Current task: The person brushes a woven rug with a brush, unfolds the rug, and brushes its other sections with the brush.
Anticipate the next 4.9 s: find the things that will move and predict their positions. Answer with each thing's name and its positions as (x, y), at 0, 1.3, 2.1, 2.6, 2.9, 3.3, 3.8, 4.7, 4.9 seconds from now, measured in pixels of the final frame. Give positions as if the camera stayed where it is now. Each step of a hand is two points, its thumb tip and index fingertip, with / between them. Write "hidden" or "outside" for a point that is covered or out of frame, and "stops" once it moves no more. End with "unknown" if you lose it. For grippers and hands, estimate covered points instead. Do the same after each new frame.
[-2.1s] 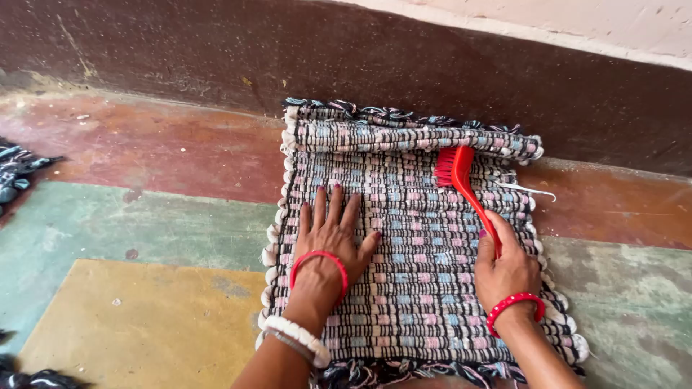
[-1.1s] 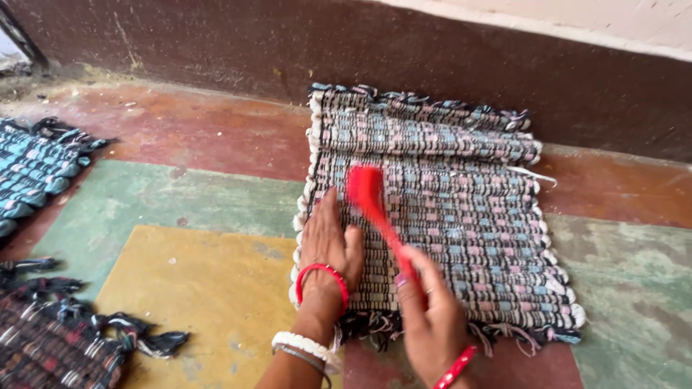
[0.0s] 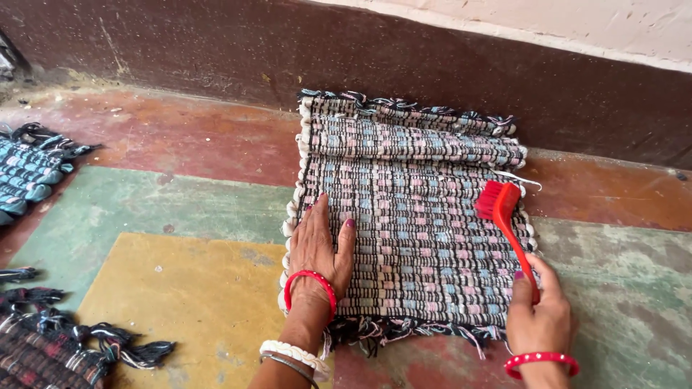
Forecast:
red plastic brush: (505, 225) (471, 219) (507, 236) (361, 244) (474, 239) (363, 263) (416, 259) (414, 248) (497, 245)
left hand: (349, 223)/(320, 195) (357, 243)/(351, 205) (359, 247)/(335, 208) (327, 223)/(299, 198) (318, 216)/(298, 197) (305, 213)/(297, 197) (305, 212)/(298, 198) (382, 240)/(368, 200) (394, 244)/(365, 206)
right hand: (523, 273)/(531, 253) (494, 269)/(490, 255) (532, 287)/(532, 265) (393, 298)/(392, 274) (491, 289)/(493, 270) (400, 319)/(400, 295) (449, 326)/(448, 299) (451, 306)/(450, 280) (528, 297)/(531, 277)

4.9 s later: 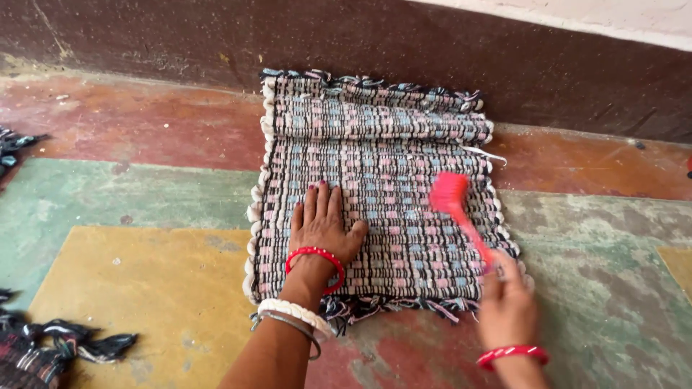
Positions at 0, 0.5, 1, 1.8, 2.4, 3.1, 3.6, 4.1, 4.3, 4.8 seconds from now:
red plastic brush: (461, 218) (382, 213) (464, 198) (418, 205) (479, 209) (479, 207) (425, 223) (354, 254) (426, 231) (393, 244)
left hand: (361, 223)/(331, 187) (364, 224)/(326, 181) (363, 223)/(329, 184) (365, 225)/(324, 186) (326, 214)/(291, 182) (296, 191)/(297, 184) (321, 207)/(304, 183) (313, 209)/(305, 185) (327, 229)/(313, 193) (342, 236)/(345, 222)
right hand: (490, 265)/(493, 247) (418, 259)/(415, 237) (480, 248)/(484, 230) (439, 259)/(439, 241) (494, 262)/(497, 242) (502, 258)/(506, 240) (463, 270)/(459, 251) (399, 307)/(392, 274) (461, 283)/(460, 264) (436, 305)/(435, 276)

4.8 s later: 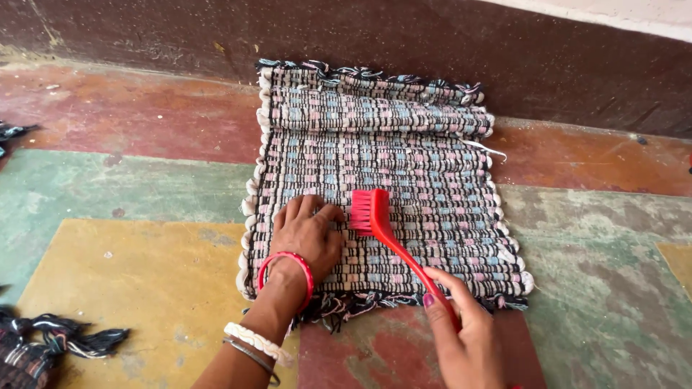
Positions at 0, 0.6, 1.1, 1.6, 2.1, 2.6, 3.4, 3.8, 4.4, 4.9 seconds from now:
red plastic brush: (389, 240) (444, 196) (439, 184) (319, 235) (356, 207) (421, 213) (447, 218) (416, 234) (405, 238) (437, 228)
pink, blue and black woven rug: (378, 192) (381, 171) (378, 157) (380, 162) stops
left hand: (336, 232)/(339, 217) (369, 210)/(345, 186) (310, 175)/(301, 171) (237, 168)/(266, 154) (241, 168)/(269, 159) (245, 165)/(269, 157) (301, 205)/(300, 175) (325, 202)/(299, 178) (345, 196)/(329, 171) (354, 200)/(335, 168)
right hand: (432, 303)/(431, 273) (474, 249)/(477, 227) (466, 232)/(470, 210) (364, 288)/(365, 264) (390, 269)/(393, 245) (453, 261)/(455, 237) (476, 274)/(477, 250) (457, 287)/(453, 265) (448, 291)/(446, 268) (468, 294)/(466, 271)

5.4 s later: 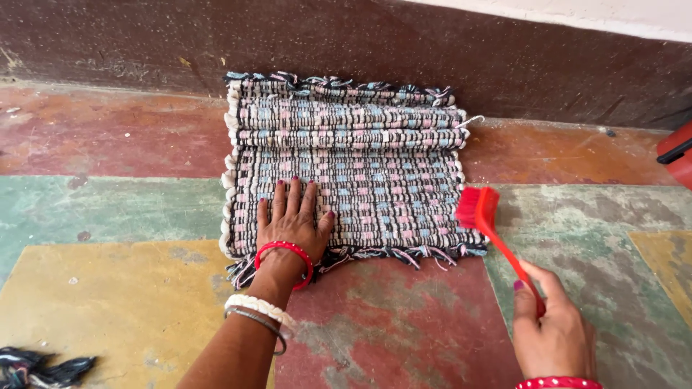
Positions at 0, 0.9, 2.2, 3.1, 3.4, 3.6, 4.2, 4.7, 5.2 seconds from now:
red plastic brush: (493, 238) (438, 210) (472, 206) (365, 225) (435, 223) (474, 218) (468, 221) (348, 240) (398, 223)
pink, blue and black woven rug: (350, 173) (350, 173) (350, 173) (350, 173) (350, 173) (350, 173) (351, 176) (351, 204) (352, 217)
left hand: (330, 211)/(310, 180) (327, 212)/(290, 173) (324, 210)/(292, 175) (317, 212)/(291, 180) (319, 212)/(292, 187) (320, 210)/(295, 191) (319, 218)/(296, 202) (305, 239)/(298, 239) (299, 228)/(284, 223)
right hand: (521, 286)/(524, 265) (468, 268)/(470, 242) (492, 244)/(498, 224) (407, 276)/(406, 252) (474, 273)/(470, 251) (501, 265)/(507, 243) (497, 270)/(499, 248) (385, 298)/(383, 269) (429, 278)/(427, 255)

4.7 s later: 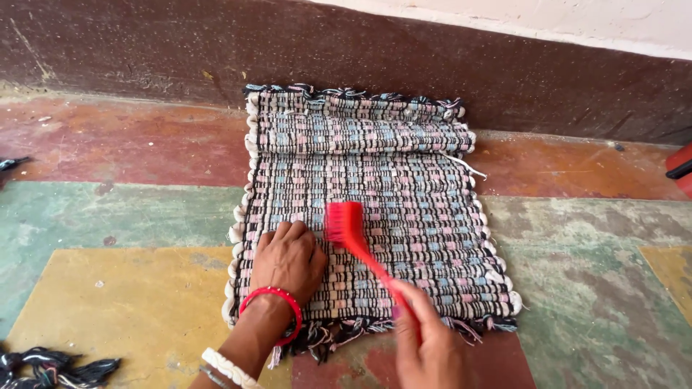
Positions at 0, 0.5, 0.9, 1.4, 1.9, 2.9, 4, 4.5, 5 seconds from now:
red plastic brush: (361, 251) (410, 235) (439, 225) (340, 233) (429, 213) (371, 217) (445, 224) (416, 236) (414, 227)
pink, blue and black woven rug: (365, 216) (366, 228) (363, 228) (363, 228) (363, 228) (361, 237) (359, 261) (357, 262) (358, 280)
left hand: (319, 249)/(312, 249) (313, 238)/(298, 232) (304, 235)/(287, 205) (314, 237)/(288, 204) (313, 237)/(287, 205) (323, 245)/(323, 219) (330, 248)/(318, 209) (339, 254)/(321, 217) (346, 267)/(327, 268)
right hand: (398, 309)/(395, 280) (441, 290)/(439, 267) (472, 267)/(469, 249) (376, 282)/(375, 260) (455, 262)/(452, 241) (410, 266)/(407, 246) (477, 279)/(481, 257) (449, 293)/(452, 271) (449, 291)/(451, 267)

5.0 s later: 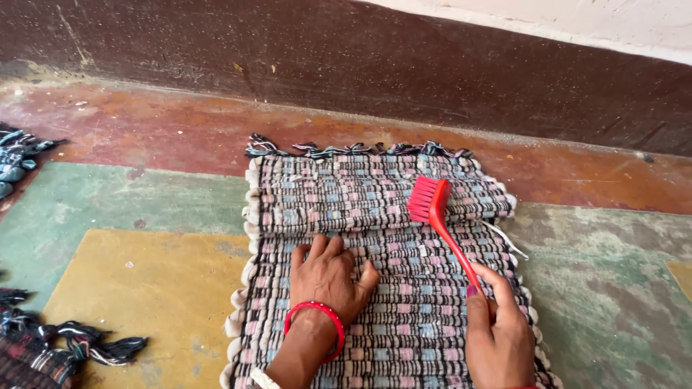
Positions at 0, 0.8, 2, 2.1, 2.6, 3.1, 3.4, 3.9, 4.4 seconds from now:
red plastic brush: (441, 227) (453, 232) (352, 233) (377, 226) (356, 227) (469, 215) (360, 223) (459, 199) (500, 202)
pink, blue and black woven rug: (385, 277) (391, 262) (384, 249) stops
left hand: (371, 263)/(351, 263) (369, 201)/(349, 163) (313, 198)/(292, 172) (313, 202)/(289, 178) (294, 222)/(273, 198) (301, 223)/(279, 199) (324, 229)/(300, 202) (363, 232)/(343, 196) (368, 233)/(346, 193)
right hand: (475, 294)/(477, 270) (476, 313)/(484, 286) (384, 282)/(384, 258) (413, 276)/(411, 255) (393, 284)/(388, 260) (491, 259)/(498, 240) (392, 274)/(390, 245) (481, 250)/(485, 233) (514, 247)/(519, 229)

